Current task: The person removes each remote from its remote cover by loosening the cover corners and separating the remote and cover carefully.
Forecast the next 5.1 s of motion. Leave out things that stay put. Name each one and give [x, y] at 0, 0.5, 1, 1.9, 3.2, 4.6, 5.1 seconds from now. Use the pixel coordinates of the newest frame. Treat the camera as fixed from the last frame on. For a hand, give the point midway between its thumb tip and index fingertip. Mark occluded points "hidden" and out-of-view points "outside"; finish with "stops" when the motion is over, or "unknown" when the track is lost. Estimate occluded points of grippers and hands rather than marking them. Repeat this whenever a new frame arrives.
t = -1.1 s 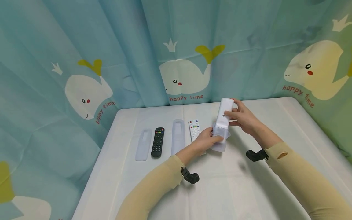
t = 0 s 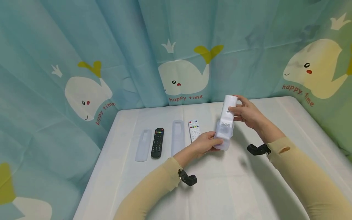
white remote with QR code label: [228, 114] [229, 115] [228, 113] [227, 114] [229, 113] [230, 110] [241, 104]
translucent silicone remote cover: [223, 136] [225, 138] [224, 139] [223, 141] [223, 144] [224, 154] [224, 152]
right hand: [231, 102] [232, 102] [231, 99] [230, 99] [230, 98] [233, 100] [244, 95]

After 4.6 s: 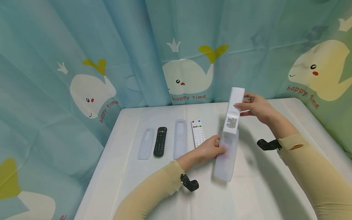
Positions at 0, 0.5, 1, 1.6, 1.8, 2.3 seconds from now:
white remote with QR code label: [234, 111] [245, 104] [246, 109] [244, 116] [244, 119] [245, 128]
translucent silicone remote cover: [227, 155] [227, 152] [221, 136] [221, 133] [224, 134] [225, 135]
left hand: [226, 145] [225, 141] [216, 126] [216, 123] [219, 124] [221, 125]
right hand: [237, 100] [248, 96] [248, 106] [247, 118] [247, 121] [252, 132]

